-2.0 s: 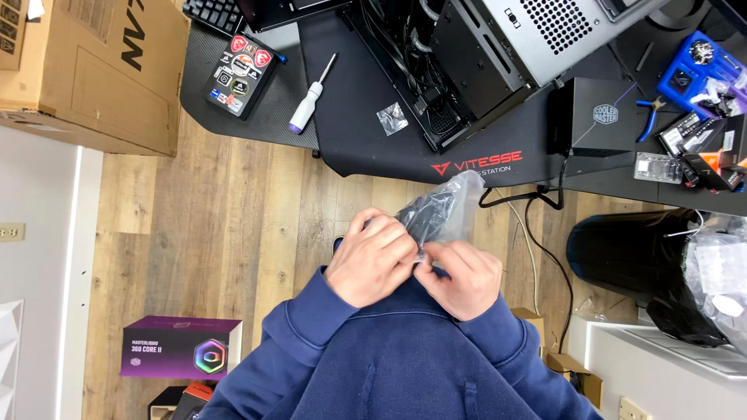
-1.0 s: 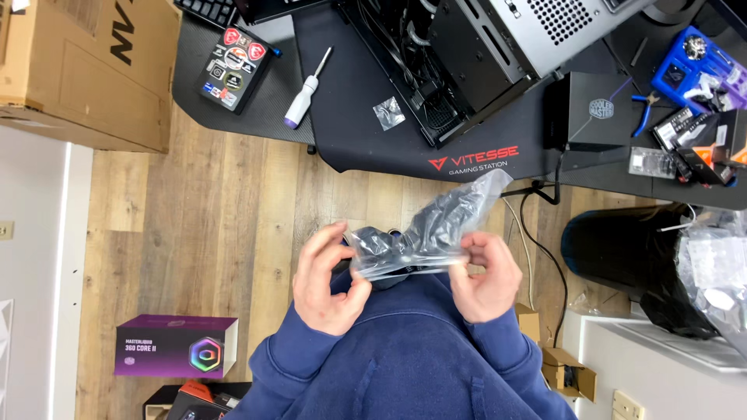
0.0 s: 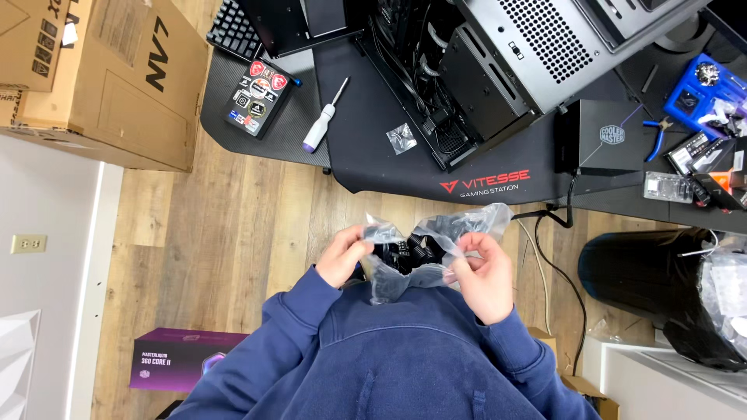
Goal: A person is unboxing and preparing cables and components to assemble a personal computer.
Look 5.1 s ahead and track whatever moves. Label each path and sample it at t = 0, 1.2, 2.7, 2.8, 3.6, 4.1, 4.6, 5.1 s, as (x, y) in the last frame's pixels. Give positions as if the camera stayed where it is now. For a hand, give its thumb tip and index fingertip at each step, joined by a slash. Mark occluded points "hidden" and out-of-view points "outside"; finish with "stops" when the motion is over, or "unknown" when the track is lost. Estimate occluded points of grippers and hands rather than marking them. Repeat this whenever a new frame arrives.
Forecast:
clear plastic bag of cables: (426, 247) (413, 248) (385, 246) (389, 245) (452, 250) (452, 255) (494, 238) (484, 235)
thin black cable bundle: hidden hidden (581, 223) (596, 184) (614, 63) (614, 63) (614, 63) hidden
left hand: (373, 243)/(377, 241) (361, 233)/(364, 246) (347, 248)/(355, 265) (346, 244)/(357, 264) (402, 268)/(421, 292) (386, 226)/(406, 253) (400, 238)/(411, 210) (417, 231)/(416, 216)
right hand: (458, 262)/(457, 248) (440, 264)/(445, 240) (625, 217)/(615, 220) (633, 170)/(624, 176) (604, 130)/(595, 133) (493, 207)/(473, 205) (562, 205)/(536, 215) (539, 213)/(537, 212)

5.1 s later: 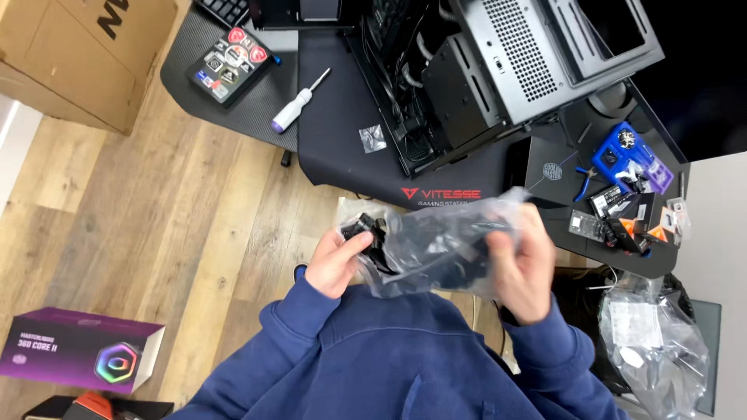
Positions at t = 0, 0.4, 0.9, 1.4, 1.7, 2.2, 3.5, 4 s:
clear plastic bag of cables: (438, 245) (430, 256) (445, 262) (450, 271) (462, 274) (439, 288) (413, 308) (424, 321)
thick black power cable bundle: hidden hidden hidden hidden (394, 295) (406, 309) (350, 270) (368, 275)
left hand: (373, 234)/(374, 220) (365, 237)/(339, 215) (433, 290)/(421, 238) (424, 299)/(415, 274) (412, 307)/(410, 289) (421, 318)/(413, 294) (359, 283)/(352, 255) (383, 288)/(377, 263)
right hand: (492, 227)/(489, 227) (495, 234)/(470, 246) (506, 240)/(482, 249) (521, 256)/(498, 255) (534, 259)/(517, 258) (421, 333)/(438, 262) (407, 315)/(405, 297) (418, 327)/(416, 308)

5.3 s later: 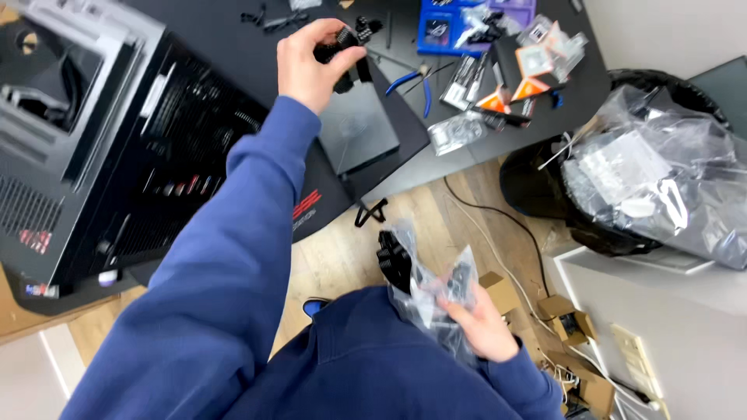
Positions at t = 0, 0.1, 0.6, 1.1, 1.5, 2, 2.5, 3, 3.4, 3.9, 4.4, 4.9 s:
clear plastic bag of cables: (430, 292) (451, 287) (473, 267) (440, 237) (368, 274) (346, 313) (317, 318) (397, 317) (513, 282) (524, 242) (531, 213) (358, 271)
thick black power cable bundle: (348, 52) (353, 32) (330, 71) (323, 69) stops
flat black ribbon power cable: hidden hidden hidden hidden hidden hidden hidden (293, 331) (297, 99) (347, 68) (347, 68) hidden
left hand: (361, 55)/(346, 37) (363, 26)/(349, 9) (308, 93)/(310, 74) (413, 239)/(421, 235) (385, 299)/(383, 269) (323, 318)/(319, 325) (332, 349)/(324, 325) (273, 326)/(282, 315) (249, 100)/(256, 93) (311, 105)/(313, 98) (484, 234)/(490, 191) (354, 336)/(326, 266)
right hand: (441, 302)/(436, 290) (459, 298)/(455, 289) (484, 278)/(479, 267) (451, 244)/(449, 219) (426, 290)/(388, 226) (381, 302)/(365, 282) (355, 327)/(362, 312) (458, 337)/(470, 319) (552, 308)/(566, 316) (550, 253)/(561, 265) (607, 197)/(592, 202) (344, 300)/(353, 229)

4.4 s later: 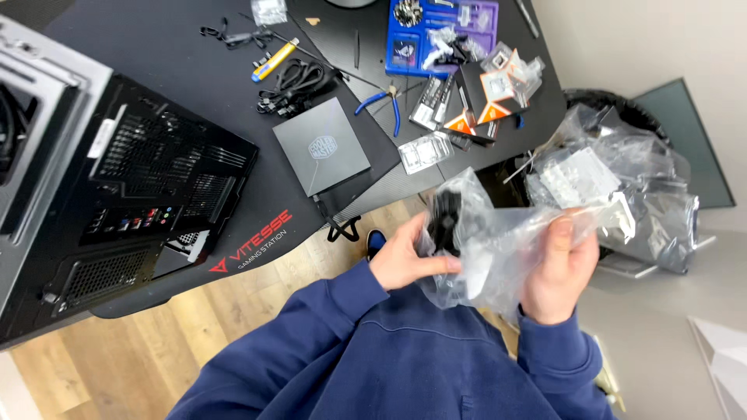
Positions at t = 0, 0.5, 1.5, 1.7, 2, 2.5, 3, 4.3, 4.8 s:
clear plastic bag of cables: (496, 245) (333, 311) outside outside outside outside (468, 380) hidden hidden
left hand: (453, 266)/(458, 220) (329, 376)/(300, 306) outside outside outside outside (458, 408)/(462, 359) unknown
right hand: (563, 233)/(550, 234) (318, 339)/(326, 266) outside outside outside outside (409, 396)/(444, 369) (522, 218)/(538, 208) (502, 233)/(498, 225)

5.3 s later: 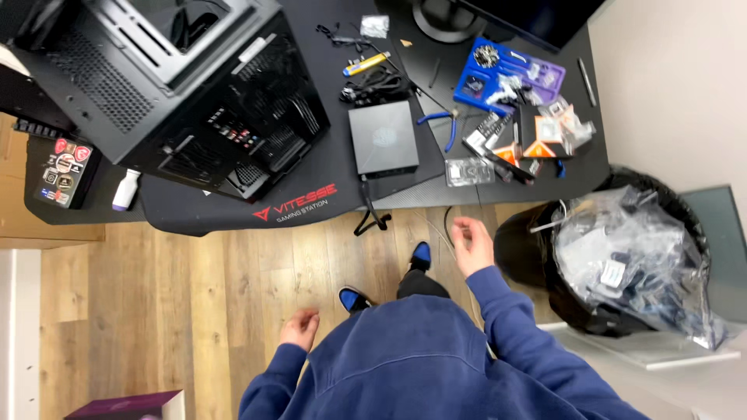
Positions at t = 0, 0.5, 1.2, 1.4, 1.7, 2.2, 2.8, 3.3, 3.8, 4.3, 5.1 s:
flat black ribbon power cable: (388, 93) (383, 98) (400, 55) (391, 126) (312, 238) (264, 336) (404, 325) outside (476, 401) (259, 363) (239, 365)
left hand: (318, 319)/(318, 316) (296, 354)/(311, 362) (307, 265)/(320, 275) (307, 204)/(310, 203) (273, 247)/(268, 233) (228, 344)/(226, 348) (402, 316)/(394, 323) outside (455, 393)/(454, 392) (223, 415)/(236, 409) (221, 384)/(228, 384)
right hand: (456, 228)/(455, 222) (393, 90)/(387, 90) (396, 64)/(400, 68) (385, 122)/(386, 139) (316, 235)/(314, 242) (261, 340)/(271, 314) (397, 324)/(441, 296) outside (471, 383)/(469, 359) (301, 341)/(274, 307) (270, 379)/(238, 346)

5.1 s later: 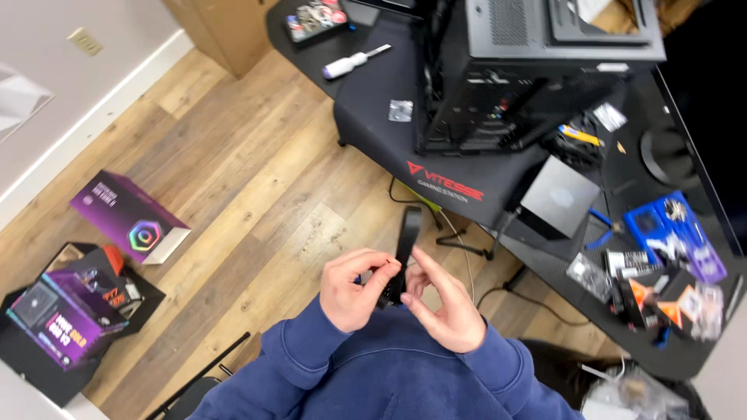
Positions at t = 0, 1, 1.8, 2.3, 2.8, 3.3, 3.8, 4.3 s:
flat black ribbon power cable: (400, 262) (458, 289) (430, 280) (413, 243) (480, 290) (482, 279) (472, 279) (471, 284)
left hand: (396, 265)/(397, 269) (439, 276)/(436, 279) (425, 290)/(417, 280) (415, 248)/(406, 244) (490, 290)/(478, 304) (489, 278)/(488, 294) (478, 279)/(479, 290) (407, 273)/(411, 262)
right hand: (409, 291)/(412, 250) (435, 292)/(444, 271) (487, 308)/(482, 330) outside (496, 355)/(515, 344) (489, 317)/(508, 298) (484, 312)/(495, 302) (563, 343)/(564, 332)

